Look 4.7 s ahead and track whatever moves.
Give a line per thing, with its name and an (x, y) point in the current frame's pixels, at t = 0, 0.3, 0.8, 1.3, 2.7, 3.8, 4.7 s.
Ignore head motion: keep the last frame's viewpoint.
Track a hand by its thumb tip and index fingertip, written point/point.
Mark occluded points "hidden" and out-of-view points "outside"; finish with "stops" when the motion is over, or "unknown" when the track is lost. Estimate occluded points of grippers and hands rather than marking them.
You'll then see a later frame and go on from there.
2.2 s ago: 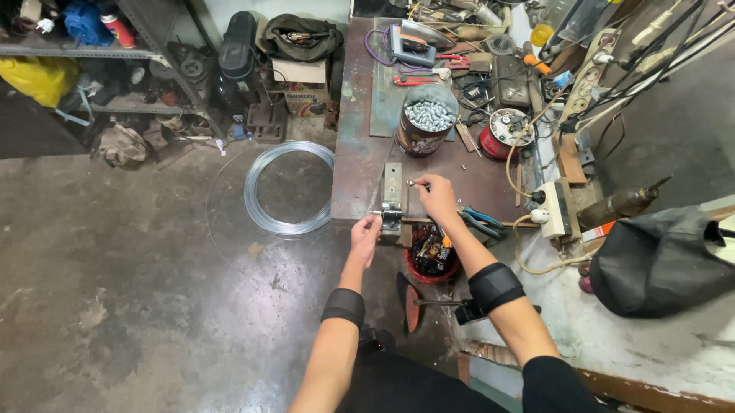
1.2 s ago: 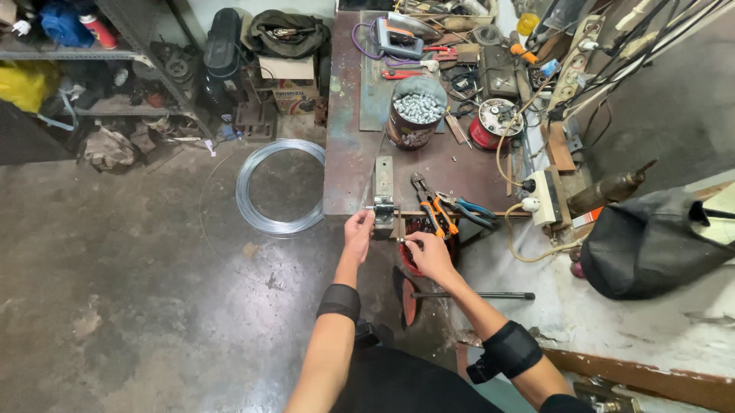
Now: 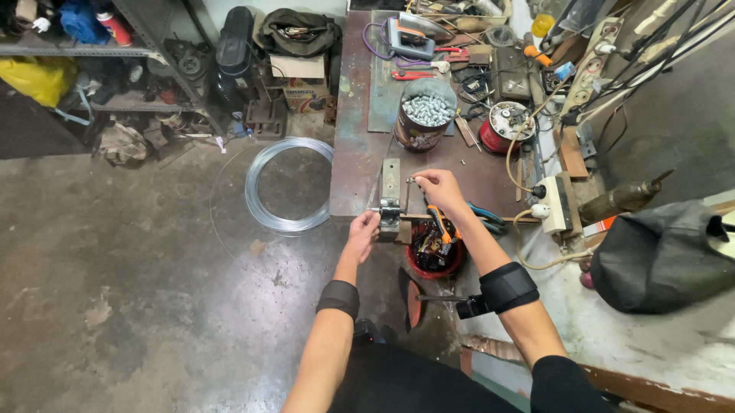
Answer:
metal crank rod: (407, 197) (404, 195) (400, 205) (404, 218) (403, 225) (403, 220) (406, 219)
right hand: (417, 179)/(412, 178) (412, 177)/(408, 176) (405, 196)/(403, 197) (407, 219)/(406, 215) (408, 236)/(408, 234) (410, 226)/(412, 225) (413, 227)/(412, 226)

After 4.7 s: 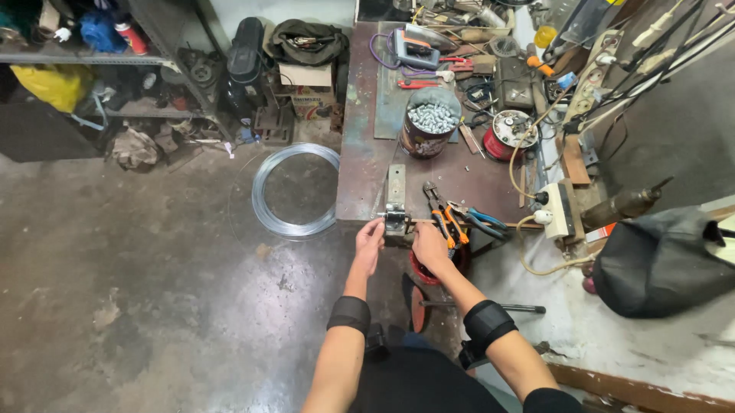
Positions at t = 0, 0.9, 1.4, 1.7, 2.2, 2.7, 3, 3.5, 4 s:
metal crank rod: (411, 224) (408, 226) (407, 230) (409, 232) (411, 206) (407, 218) (406, 231) (408, 214) (408, 221)
right hand: (418, 232)/(417, 231) (415, 233)/(415, 233) (412, 247)/(415, 242) (417, 249)/(418, 248) (425, 195)/(422, 194) (411, 214)/(412, 211) (412, 237)/(411, 235) (421, 212)/(416, 207) (410, 220)/(416, 221)

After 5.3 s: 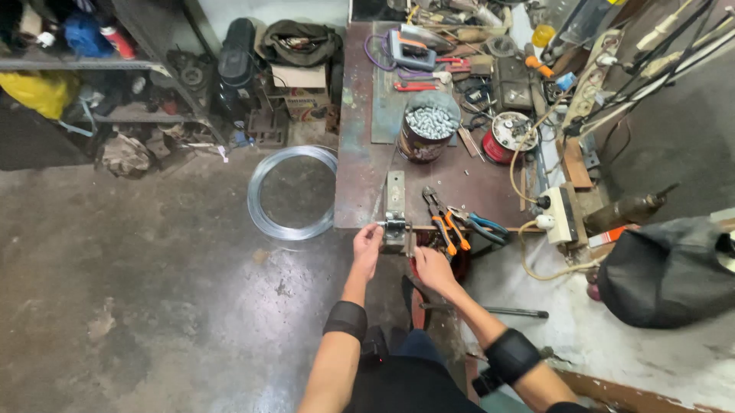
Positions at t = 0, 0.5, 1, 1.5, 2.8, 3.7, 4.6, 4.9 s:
metal crank rod: (410, 240) (413, 209) (411, 238) (413, 211) (411, 212) (415, 244) (412, 222) (413, 232)
right hand: (415, 248)/(417, 256) (417, 186)/(419, 197) (415, 249)/(417, 253) (420, 190)/(419, 195) (419, 195)/(420, 191) (424, 258)/(423, 255) (413, 210)/(412, 212) (414, 233)/(413, 238)

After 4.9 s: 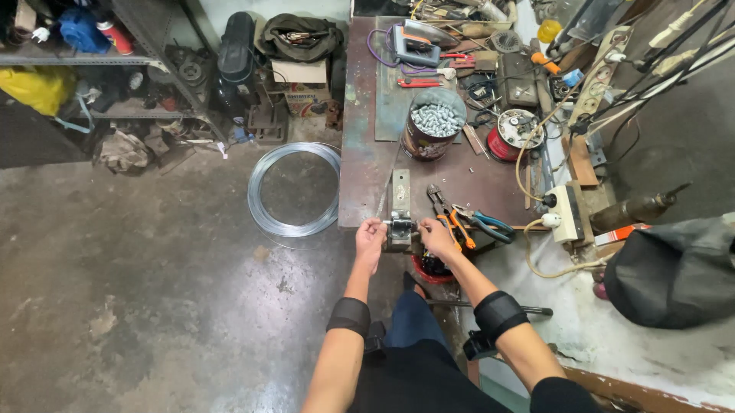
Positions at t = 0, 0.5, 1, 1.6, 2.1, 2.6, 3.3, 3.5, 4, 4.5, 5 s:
thin wire with coiled end: (384, 223) (386, 222) (387, 220) (385, 222) (380, 219) (388, 199) (410, 186) stops
left hand: (385, 225)/(382, 220) (387, 224)/(386, 220) (389, 225)/(387, 214) (369, 217)/(388, 216) (376, 217)/(381, 214) (391, 200)/(387, 192) (413, 190)/(412, 182) (411, 188)/(407, 180) (412, 191)/(407, 185) (409, 191)/(405, 182) (402, 186)/(403, 180)
right hand: (418, 227)/(418, 232) (419, 248)/(419, 253) (421, 208)/(419, 199) (439, 210)/(425, 219) (418, 218)/(415, 219) (419, 220)/(415, 219) (410, 217)/(405, 227) (407, 218)/(408, 227) (425, 215)/(424, 218) (437, 236)/(453, 213) (446, 224)/(461, 221)

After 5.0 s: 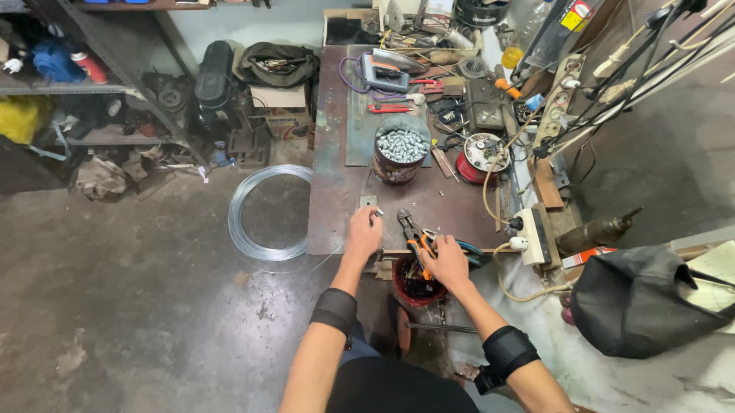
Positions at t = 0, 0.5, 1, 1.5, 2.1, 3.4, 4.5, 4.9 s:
orange-handled cutters: (416, 239) (417, 237) (412, 243) (403, 242) (403, 245) (405, 238) (400, 235) (405, 241)
right hand: (421, 252)/(435, 248) (420, 255)/(432, 257) (424, 265)/(428, 264) (420, 259)/(424, 259) (418, 257)/(416, 254) (418, 258)/(425, 248) (406, 257)/(426, 238) (402, 262)/(417, 229)

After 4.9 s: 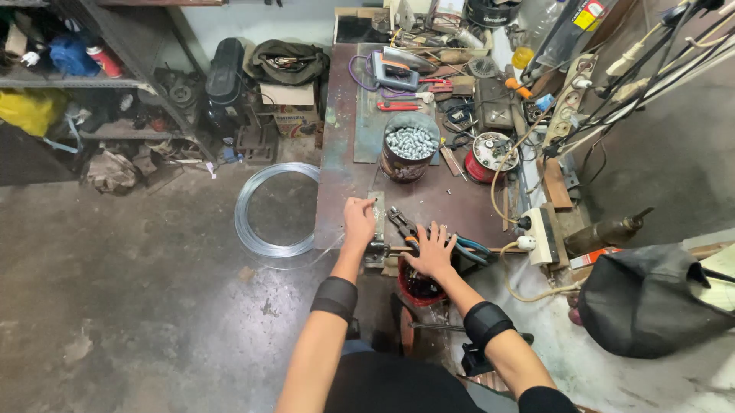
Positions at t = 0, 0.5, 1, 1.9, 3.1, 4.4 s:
thin wire with coiled end: (373, 202) (371, 192) (368, 198) (379, 197) (390, 201) (398, 213)
blue-handled pliers: (469, 247) (469, 247) (469, 247) (469, 247) (469, 247) (444, 238)
left hand: (369, 205)/(373, 200) (368, 195)/(371, 195) (371, 199)/(361, 195) (381, 203)/(382, 192) (390, 201)/(387, 191) (400, 216)/(397, 206)
right hand: (404, 257)/(420, 224) (403, 260)/(419, 222) (403, 258)/(419, 221) (402, 259)/(418, 221) (394, 207)/(392, 199) (452, 255)/(454, 227)

